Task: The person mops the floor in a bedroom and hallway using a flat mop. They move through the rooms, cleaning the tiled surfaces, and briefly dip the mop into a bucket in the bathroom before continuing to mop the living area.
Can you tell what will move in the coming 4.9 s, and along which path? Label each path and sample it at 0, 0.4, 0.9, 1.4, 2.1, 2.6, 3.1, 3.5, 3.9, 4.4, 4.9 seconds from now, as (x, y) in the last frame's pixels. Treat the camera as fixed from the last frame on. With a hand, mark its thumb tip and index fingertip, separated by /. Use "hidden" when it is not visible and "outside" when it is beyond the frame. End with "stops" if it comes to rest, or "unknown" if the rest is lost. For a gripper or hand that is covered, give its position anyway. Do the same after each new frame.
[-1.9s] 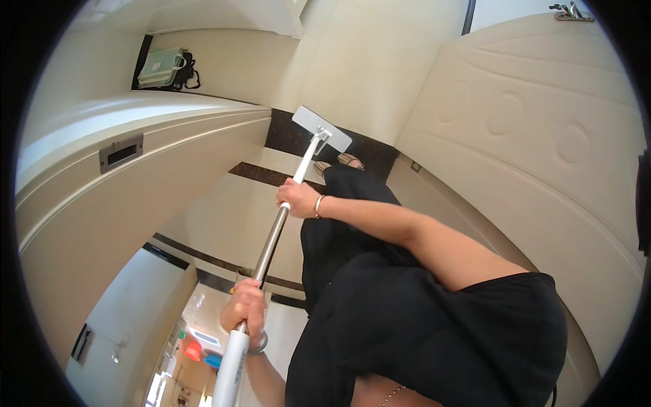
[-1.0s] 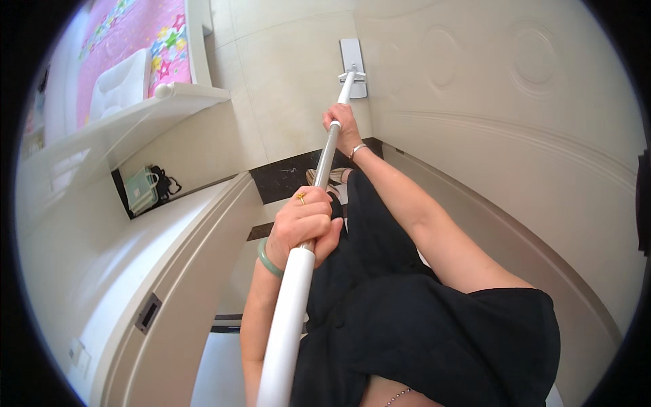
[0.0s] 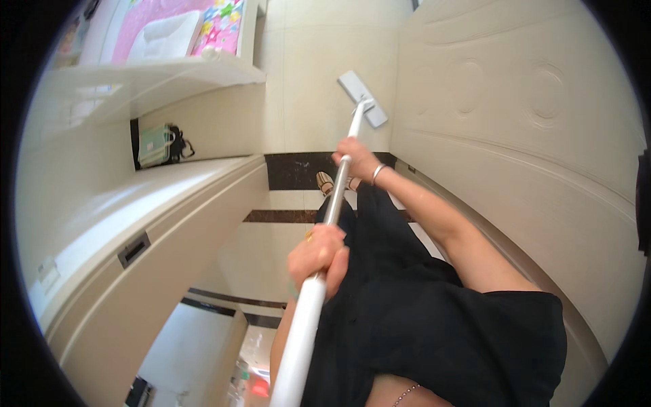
white flat mop with steel pole: (343, 173) (316, 221) (312, 318) (309, 307) (305, 287) (309, 316) (293, 193) (302, 82) (322, 7) outside outside
left hand: (345, 249)/(327, 269) (307, 303)/(307, 318) (318, 379)/(327, 386) (323, 371)/(323, 378) (311, 355)/(316, 360) (311, 376)/(318, 381) (285, 266)/(285, 280) (292, 116)/(278, 140) outside/(294, 10) outside unknown
right hand: (338, 160)/(341, 161) (318, 206)/(319, 205) (317, 302)/(316, 301) (321, 285)/(319, 285) (315, 263)/(312, 266) (318, 293)/(316, 292) (302, 175)/(301, 173) (305, 87)/(308, 85) (323, 25)/(324, 23) outside outside

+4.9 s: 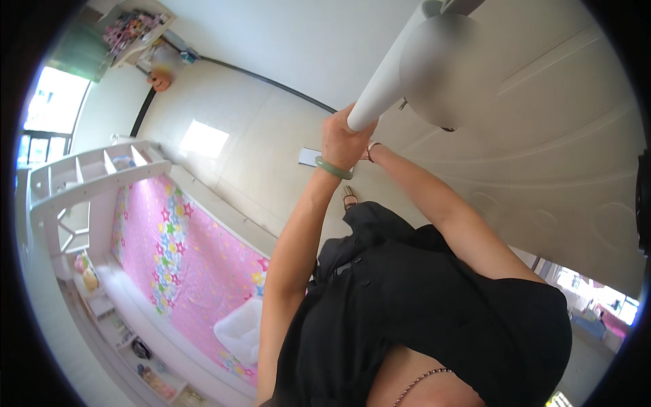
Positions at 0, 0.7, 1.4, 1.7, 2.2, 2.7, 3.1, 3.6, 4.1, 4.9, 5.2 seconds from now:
white flat mop with steel pole: (361, 117) (346, 69) (359, 41) (338, 32) (358, 37) (304, 25) (294, 86) (335, 135) (383, 167) (384, 163) (354, 143)
cream door with metal handle: (529, 142) (529, 142) (537, 161) (556, 166) (549, 176) (508, 258) (488, 308) stops
left hand: (374, 115)/(364, 124) (357, 50)/(344, 65) (366, 43)/(362, 46) (348, 30)/(346, 31) (365, 38)/(358, 40) (326, 16)/(310, 36) (263, 17)/(255, 37) (268, 89)/(266, 112) (345, 147)/(342, 158) (357, 149)/(347, 148) (314, 127)/(304, 128)
right hand: (327, 146)/(328, 143) (328, 98)/(330, 97) (408, 110)/(412, 105) (410, 110)/(415, 107) (411, 111)/(414, 106) (370, 181)/(378, 176) (306, 121)/(325, 113) (348, 157)/(349, 155) (389, 184)/(391, 182) (387, 180)/(387, 175) (354, 160)/(355, 156)

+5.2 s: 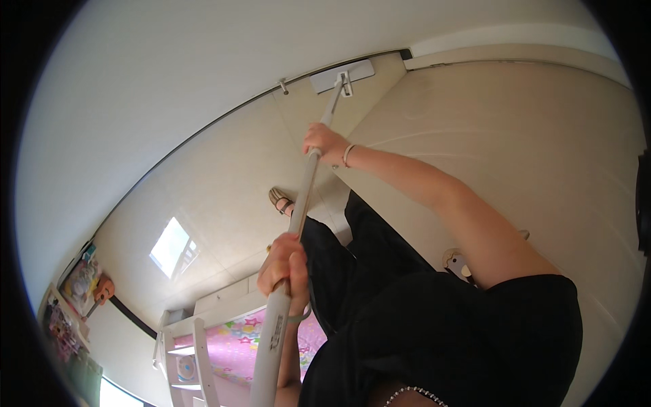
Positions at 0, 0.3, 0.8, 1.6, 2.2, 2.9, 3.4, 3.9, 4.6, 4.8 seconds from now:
white flat mop with steel pole: (311, 166) (264, 220) (239, 298) (344, 171) (379, 128) (316, 196) (262, 293) (275, 264) (242, 281) (232, 301)
left hand: (297, 252)/(295, 270) (247, 331)/(254, 347) (242, 403)/outside (381, 269)/(362, 279) (398, 179)/(386, 196) (333, 298)/(313, 321) (303, 388)/outside (312, 366)/(299, 385) (276, 372)/(272, 391) (266, 384)/(264, 402)
right hand: (311, 156)/(308, 153) (267, 200)/(264, 200) (246, 272)/(245, 272) (342, 158)/(339, 154) (375, 121)/(371, 119) (310, 180)/(306, 177) (258, 260)/(254, 262) (275, 226)/(269, 221) (241, 247)/(244, 244) (231, 262)/(233, 260)

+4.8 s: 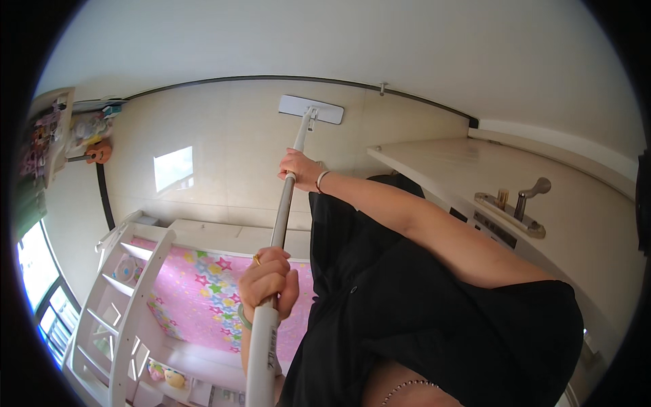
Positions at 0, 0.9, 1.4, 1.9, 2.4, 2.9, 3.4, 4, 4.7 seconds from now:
white flat mop with steel pole: (288, 189) (331, 193) (336, 196) (349, 190) (367, 182) (366, 159) (392, 248) (325, 193) (375, 256)
left hand: (298, 268)/(280, 291) (371, 257)/(365, 283) (376, 257)/(371, 283) (400, 245)/(398, 269) (434, 227)/(432, 248) (422, 197)/(421, 219) (447, 293)/(449, 312) (358, 237)/(365, 259) (416, 307)/(422, 320)
right hand: (283, 175)/(286, 174) (325, 179)/(321, 174) (334, 171)/(329, 169) (342, 167)/(336, 164) (354, 162)/(349, 159) (353, 145)/(349, 142) (381, 229)/(380, 226) (314, 165)/(317, 166) (365, 228)/(363, 226)

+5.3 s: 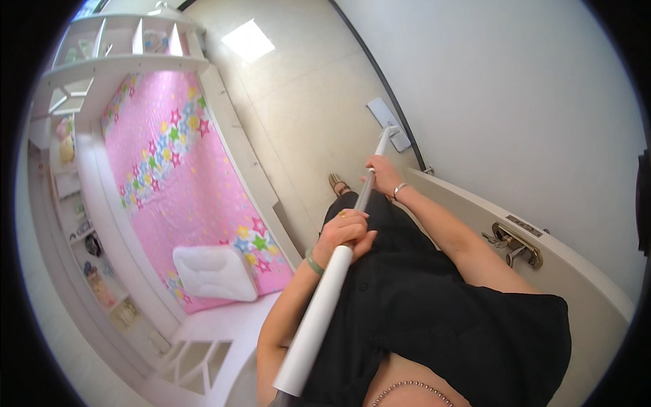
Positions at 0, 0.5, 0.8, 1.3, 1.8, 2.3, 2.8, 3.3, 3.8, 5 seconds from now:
white flat mop with steel pole: (367, 184) (356, 138) (341, 77) (334, 8) outside outside outside outside outside (217, 16)
left hand: (372, 231)/(358, 238) (357, 158)/(334, 165) (350, 86)/(328, 87) (347, 0)/outside outside outside outside outside outside outside/(195, 0)
right hand: (362, 175)/(369, 167) (354, 132)/(353, 130) (338, 83)/(334, 81) (331, 21)/(331, 20) outside outside outside outside outside (237, 31)/(236, 31)

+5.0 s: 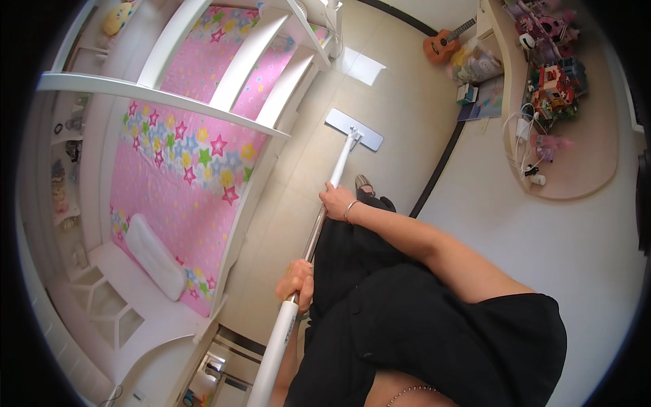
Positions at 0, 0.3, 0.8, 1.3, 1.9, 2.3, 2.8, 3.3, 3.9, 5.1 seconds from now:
white flat mop with steel pole: (320, 218) (347, 172) (373, 66) (371, 27) (350, 123) (304, 243) (336, 179) (395, 69) (335, 190) (372, 117)
left hand: (308, 275)/(302, 291) (349, 224)/(334, 238) (380, 72)/(371, 80) (371, 15)/(368, 22) (346, 154)/(344, 170) (284, 306)/(287, 322) (331, 233)/(328, 253) (408, 73)/(402, 83) (326, 248)/(322, 263) (365, 140)/(366, 152)
right hand: (326, 208)/(327, 200) (350, 164)/(345, 158) (370, 78)/(365, 71) (371, 42)/(364, 38) (354, 128)/(350, 125) (312, 232)/(312, 226) (340, 177)/(342, 175) (393, 72)/(389, 70) (337, 184)/(334, 182) (366, 119)/(365, 119)

